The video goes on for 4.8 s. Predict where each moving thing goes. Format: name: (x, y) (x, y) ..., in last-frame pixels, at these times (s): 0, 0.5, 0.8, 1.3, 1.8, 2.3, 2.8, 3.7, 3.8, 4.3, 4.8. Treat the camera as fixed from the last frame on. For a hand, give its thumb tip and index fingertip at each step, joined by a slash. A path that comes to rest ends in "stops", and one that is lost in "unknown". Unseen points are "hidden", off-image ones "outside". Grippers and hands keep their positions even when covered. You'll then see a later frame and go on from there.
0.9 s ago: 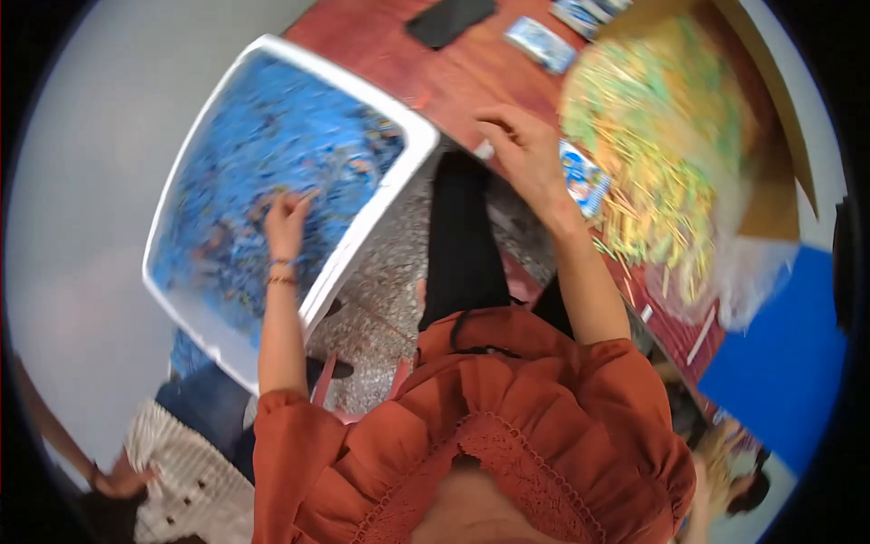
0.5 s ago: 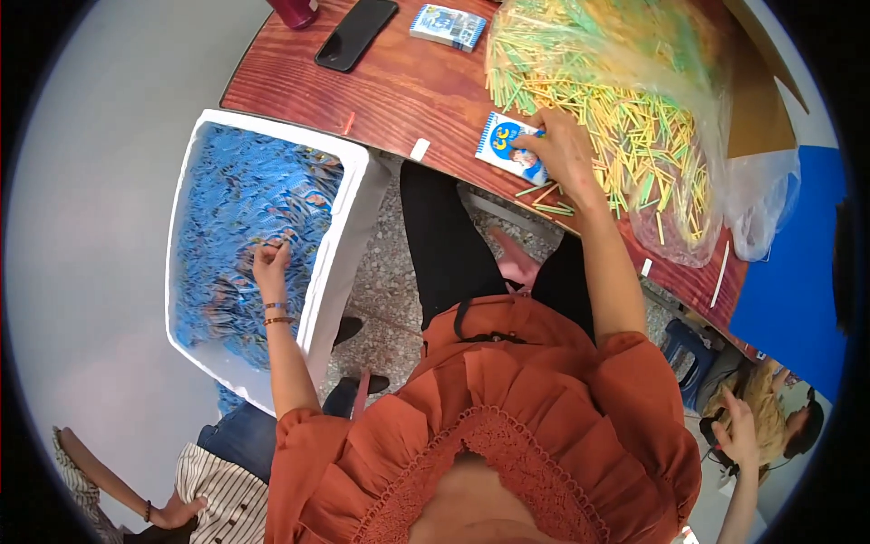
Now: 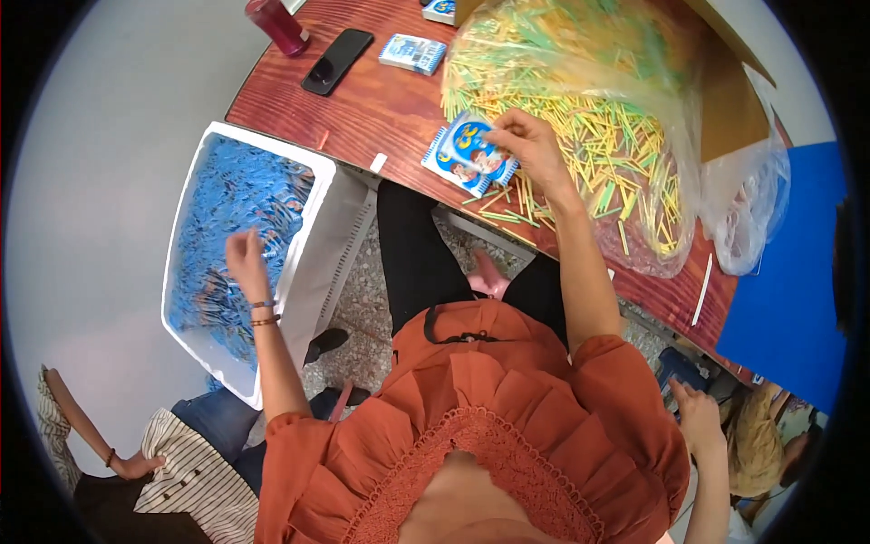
blue and white candy packet: (478, 148) (524, 183) (519, 176) (523, 169) (525, 167) (520, 183) (512, 178) (483, 152) (486, 152) stops
left hand: (264, 231)/(262, 236) (500, 175)/(501, 170) (496, 161)/(498, 160) (502, 161)/(503, 156) (490, 156)/(497, 163) (493, 163)/(498, 159) (489, 160)/(498, 172) (457, 142)/(469, 153) (460, 142)/(472, 154) stops
right hand: (486, 136)/(490, 138) (529, 187)/(524, 179) (522, 178)/(516, 171) (530, 170)/(522, 165) (558, 185)/(558, 170) (530, 201)/(513, 186) (532, 199)/(529, 192) (568, 122)/(572, 122) (569, 124)/(576, 123) (580, 139)/(582, 131) (564, 114)/(572, 113)

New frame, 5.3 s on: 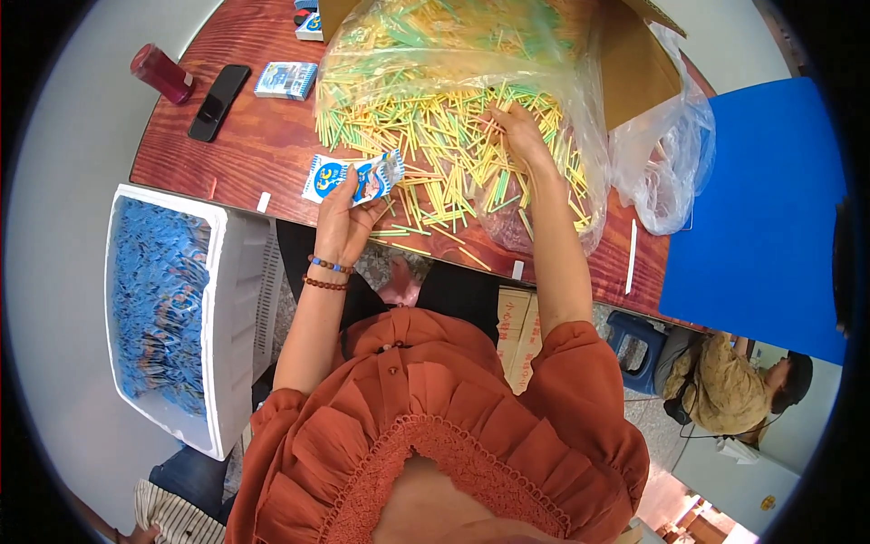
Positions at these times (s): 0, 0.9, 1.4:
right hand: (493, 107)/(490, 111) (459, 93)/(471, 88) (502, 102)/(500, 98)

